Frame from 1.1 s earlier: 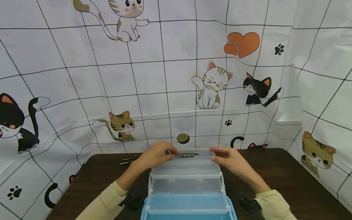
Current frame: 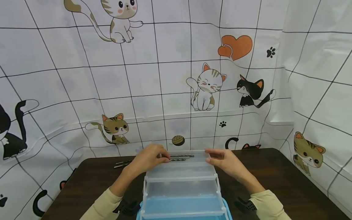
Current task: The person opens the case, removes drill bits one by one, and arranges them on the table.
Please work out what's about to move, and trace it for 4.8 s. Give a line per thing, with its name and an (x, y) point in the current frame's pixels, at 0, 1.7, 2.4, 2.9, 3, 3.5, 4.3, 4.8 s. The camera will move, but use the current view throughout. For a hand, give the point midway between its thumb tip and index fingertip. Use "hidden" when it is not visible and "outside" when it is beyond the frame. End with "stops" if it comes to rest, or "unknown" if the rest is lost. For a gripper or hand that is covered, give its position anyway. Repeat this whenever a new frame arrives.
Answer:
long dark twist drill bit: (179, 156) (159, 154) (137, 156) (125, 160) stops
left hand: (168, 160) (152, 155) (133, 159) (125, 160) (123, 161) (119, 166) (119, 167) (120, 163)

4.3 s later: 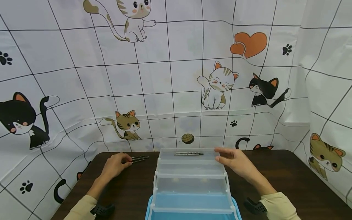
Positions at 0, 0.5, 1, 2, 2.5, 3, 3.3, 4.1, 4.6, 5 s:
slender silver drill bit: (188, 155) (188, 155) (188, 155) (188, 155) (188, 155) (188, 155) (188, 155) (186, 156) (184, 154) (179, 153)
left hand: (130, 162) (131, 158) (132, 151) (157, 152) (168, 155) (174, 154) (176, 154) (176, 156) (175, 154) (171, 151)

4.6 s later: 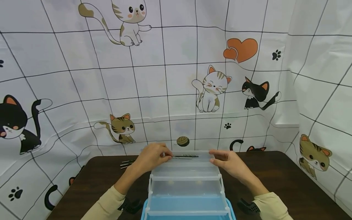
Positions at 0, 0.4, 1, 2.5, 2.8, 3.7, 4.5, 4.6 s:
slender silver drill bit: (179, 157) (175, 156) (167, 148) (139, 156) (136, 160) (134, 164) stops
left hand: (170, 157) (166, 154) (157, 148) (131, 156) (128, 160) (125, 164) stops

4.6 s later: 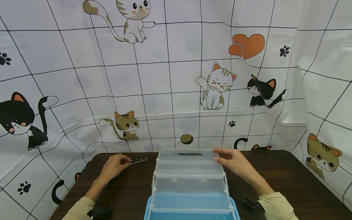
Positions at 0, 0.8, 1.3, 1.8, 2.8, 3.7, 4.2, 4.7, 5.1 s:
black twist drill bit: (191, 155) (191, 155) (191, 155) (191, 155) (188, 155) (186, 154) (173, 149) (154, 144) (146, 151)
left hand: (129, 162) (137, 151) (154, 147) (178, 152) (182, 155) (179, 154) (164, 150) (146, 147) (139, 154)

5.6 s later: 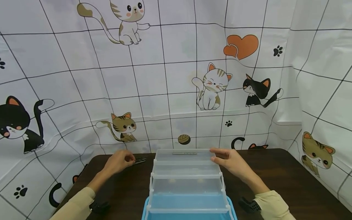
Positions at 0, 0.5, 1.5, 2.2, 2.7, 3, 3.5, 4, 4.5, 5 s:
left hand: (133, 161) (132, 165) (131, 165) (153, 149) (176, 156) (179, 154) (179, 154) (178, 153) (178, 158) (178, 158)

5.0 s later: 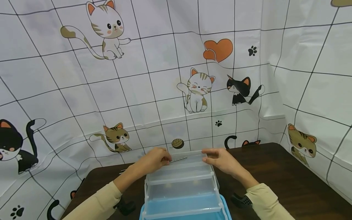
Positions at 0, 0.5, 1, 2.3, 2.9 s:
thin pale metal drill bit: (176, 160) (175, 161) (170, 159) (135, 164) (131, 168)
left hand: (169, 162) (168, 161) (162, 159) (126, 166) (124, 175)

